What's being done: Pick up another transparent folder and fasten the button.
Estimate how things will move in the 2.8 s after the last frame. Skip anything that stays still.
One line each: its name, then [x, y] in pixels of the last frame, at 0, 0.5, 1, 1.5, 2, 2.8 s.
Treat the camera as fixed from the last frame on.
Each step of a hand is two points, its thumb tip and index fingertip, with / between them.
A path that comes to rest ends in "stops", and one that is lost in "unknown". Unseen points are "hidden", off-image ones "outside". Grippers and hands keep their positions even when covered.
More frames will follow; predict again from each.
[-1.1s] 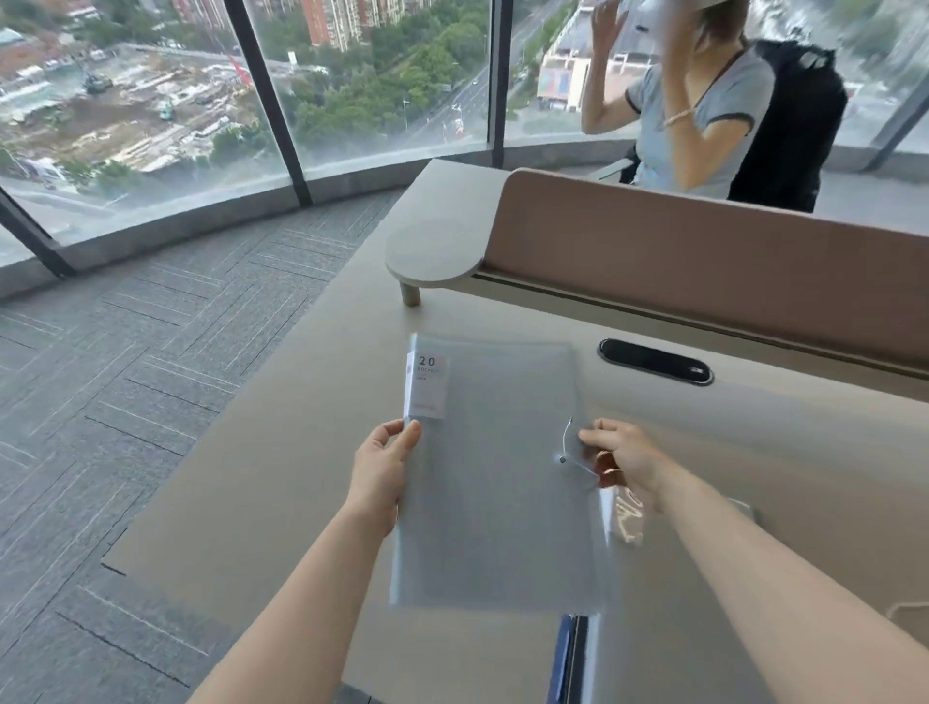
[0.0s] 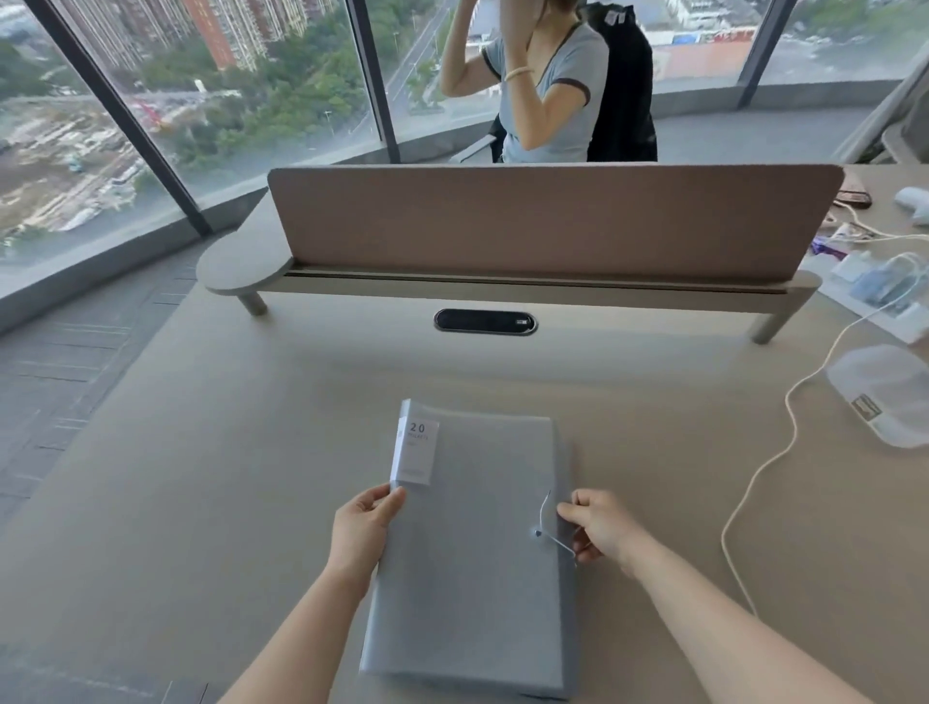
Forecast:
transparent button folder: [470, 546] [473, 544] [474, 548] [470, 547] [473, 509] [474, 487]
stack of clear and dark blue folders: hidden hidden [483, 556] [479, 555] [480, 516] [481, 495]
left hand: [403, 495]/[407, 492] [410, 495]/[413, 491] [411, 490]/[398, 493] [409, 494]/[418, 505] [417, 456]/[422, 462] [419, 433]/[418, 435]
right hand: [563, 513]/[574, 521] [565, 518]/[576, 528] [561, 521]/[574, 523] [572, 534]/[571, 535] [571, 500]/[561, 493] [571, 468]/[566, 459]

